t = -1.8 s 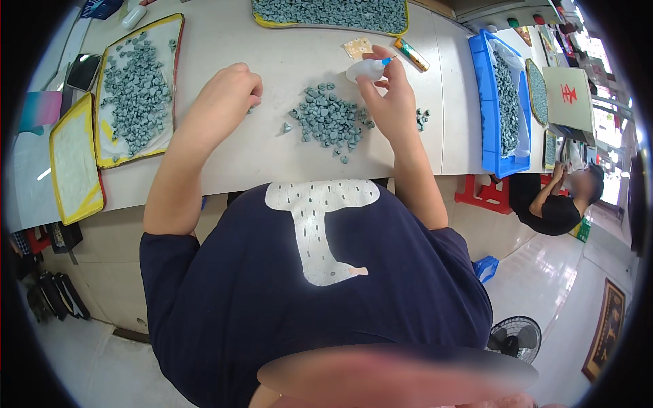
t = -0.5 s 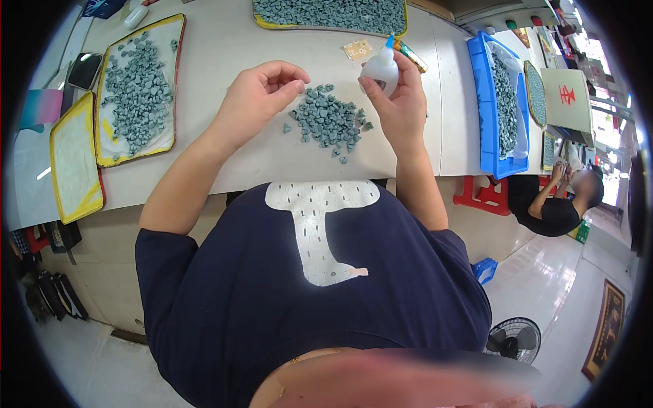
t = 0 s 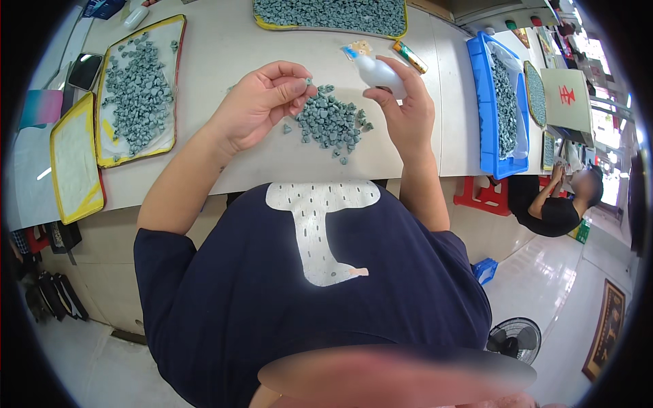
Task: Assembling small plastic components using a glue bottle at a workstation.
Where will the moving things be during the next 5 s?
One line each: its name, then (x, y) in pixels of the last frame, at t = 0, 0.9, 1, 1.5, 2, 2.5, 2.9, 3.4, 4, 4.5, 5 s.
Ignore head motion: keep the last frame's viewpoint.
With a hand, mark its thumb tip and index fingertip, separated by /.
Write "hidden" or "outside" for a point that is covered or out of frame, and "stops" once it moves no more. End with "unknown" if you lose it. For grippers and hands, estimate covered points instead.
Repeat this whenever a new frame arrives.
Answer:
white glue bottle with blue nozzle: (380, 74) (357, 82) (363, 80) (390, 71) (373, 73) (364, 72) stops
small grey-green plastic piece: (308, 82) (293, 73) (292, 73) (294, 71) (320, 76) (315, 75) (320, 80) (327, 95) (322, 94) (317, 93) (315, 95)
small dark grey-green plastic fitting: hidden hidden hidden hidden hidden (431, 114) (434, 97) (333, 93) (336, 90) (321, 92) (320, 93)
left hand: (299, 81)/(310, 76) (283, 66)/(292, 77) (282, 67)/(292, 77) (286, 68)/(292, 78) (308, 72)/(316, 77) (303, 74)/(313, 76) (308, 79)/(317, 78) (315, 95)/(322, 90) unknown
right hand: (364, 87)/(379, 60) (358, 93)/(364, 68) unknown

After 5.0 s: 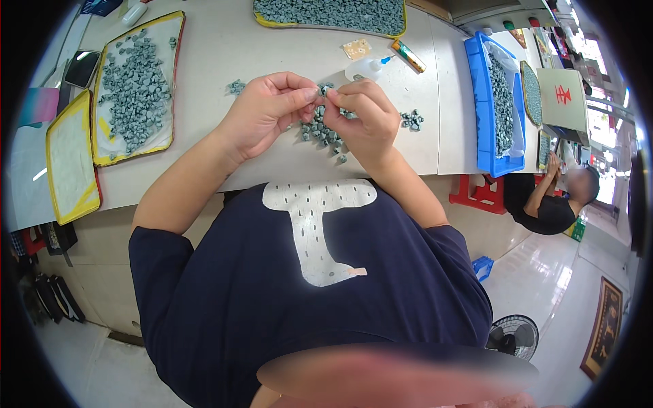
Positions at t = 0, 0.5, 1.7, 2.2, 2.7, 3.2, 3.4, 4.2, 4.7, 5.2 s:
white glue bottle with blue nozzle: (364, 69) (364, 69) (364, 69) (364, 69) (364, 69) (364, 69) (366, 72) (358, 84) (352, 82) (360, 80)
small grey-green plastic piece: hidden hidden hidden hidden (266, 79) (276, 76) (280, 75) (299, 72) stops
left hand: (308, 90)/(315, 89) (309, 99)/(312, 88) (312, 87)/(316, 90) (317, 93)/(315, 98) (259, 85)/(254, 80) (273, 81)/(272, 72) (283, 78)/(286, 69) (291, 69)/(292, 80) stops
right hand: (330, 97)/(333, 94) (330, 101)/(330, 88) (332, 94)/(332, 84) (355, 87)/(353, 80) (415, 82)/(415, 62) (377, 85)/(376, 57) (360, 80)/(364, 60) (355, 97)/(360, 70) (358, 92)/(354, 70) (361, 91)/(362, 65)

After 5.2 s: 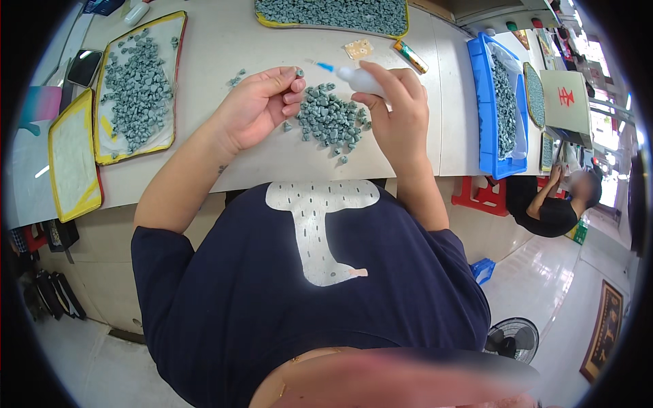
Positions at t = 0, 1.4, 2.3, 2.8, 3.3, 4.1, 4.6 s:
white glue bottle with blue nozzle: (362, 81) (370, 70) stops
small grey-green plastic piece: (299, 72) (322, 84) hidden hidden hidden (323, 89) (321, 90)
small dark grey-green plastic fitting: hidden (415, 94) hidden hidden hidden (327, 89) (325, 89)
left hand: (292, 70)/(296, 81) (310, 81)/(320, 81) (309, 88)/(321, 87) (310, 87)/(318, 86) (305, 85)/(313, 83) (313, 93)/(316, 86) (312, 92)/(314, 86)
right hand: (363, 91)/(364, 65) (416, 97)/(411, 86) (336, 95)/(335, 82) (336, 96)/(341, 88) (328, 95)/(332, 92) stops

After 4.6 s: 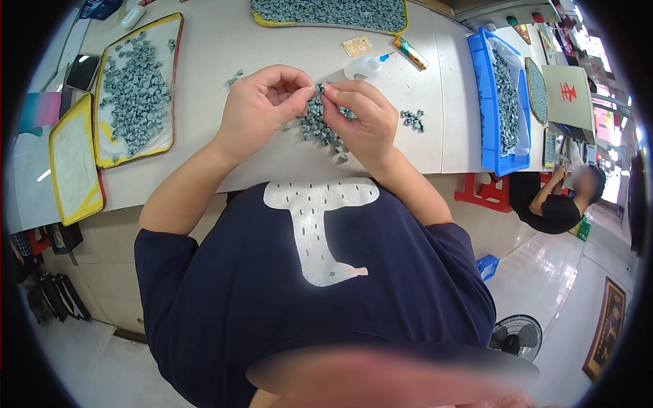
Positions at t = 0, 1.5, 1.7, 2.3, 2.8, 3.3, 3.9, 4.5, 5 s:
white glue bottle with blue nozzle: (363, 67) (382, 78) (371, 80) (352, 82) (350, 81) (381, 67) (375, 69) stops
small grey-green plastic piece: hidden (306, 74) (300, 75) (294, 76) (293, 77) (302, 78) (306, 82) (307, 78) (314, 84)
small dark grey-green plastic fitting: hidden hidden hidden hidden hidden hidden hidden (410, 85) (323, 85)
left hand: (308, 92)/(310, 85) (295, 66)/(310, 73) (291, 63)/(299, 78) (287, 64)/(287, 83) (286, 65)/(286, 84) (291, 70)/(300, 80) (296, 79)/(306, 80) (300, 78)/(310, 79) (303, 79)/(314, 89)
right hand: (327, 97)/(329, 89) (364, 86)/(377, 61) (364, 90)/(372, 66) (356, 92)/(358, 68) (357, 89)/(355, 67) (366, 73)/(383, 53) (423, 105)/(430, 97) (408, 90)/(406, 82) (332, 92)/(331, 81)

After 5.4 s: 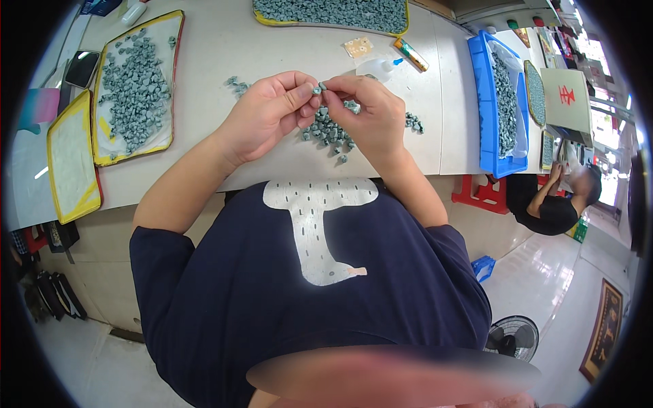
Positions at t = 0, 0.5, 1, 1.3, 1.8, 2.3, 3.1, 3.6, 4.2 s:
small grey-green plastic piece: (317, 91) (316, 88) (310, 85) (314, 90) (334, 91) (337, 93) stops
small dark grey-green plastic fitting: (322, 87) (320, 87) (314, 83) (318, 89) (339, 91) (342, 93) stops
left hand: (307, 82)/(319, 90) (301, 82)/(311, 88) (296, 81)/(306, 86) (301, 86)/(307, 90) (323, 97)/(321, 89) (320, 99)/(325, 91) (322, 104)/(330, 96) (324, 106)/(334, 96) (328, 105)/(326, 91)
right hand: (330, 93)/(331, 84) (327, 92)/(330, 89) (320, 91)/(324, 93) (322, 93)/(327, 94) (336, 95)/(347, 93) (340, 98)/(351, 93) (345, 105)/(353, 103) (344, 105)/(349, 95) (344, 106)/(346, 94)

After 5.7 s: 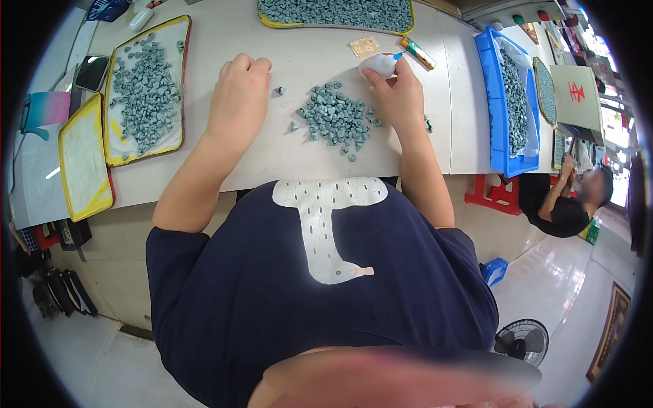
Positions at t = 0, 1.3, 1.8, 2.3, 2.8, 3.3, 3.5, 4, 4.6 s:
white glue bottle with blue nozzle: (380, 65) (386, 67) (386, 70) (381, 76) (375, 79) (381, 72) (404, 62) (408, 73) (396, 71)
small grey-green plastic piece: hidden hidden hidden (310, 72) (311, 77) (309, 78) (316, 79) (338, 85) (331, 86)
left hand: (265, 77)/(267, 69) (271, 86)/(268, 83) (285, 69)/(289, 63) (305, 79)/(312, 54) (306, 82)/(309, 49) (304, 83)/(308, 51) (311, 85)/(314, 53) (331, 88)/(333, 59) (324, 91)/(326, 61)
right hand: (363, 72)/(380, 60) (370, 71)/(382, 62) (368, 77)/(383, 55) (372, 87)/(384, 60) (389, 84)/(385, 63) (391, 81)/(391, 59) (390, 74)/(405, 51) (395, 79)/(414, 54) (418, 114)/(421, 107)

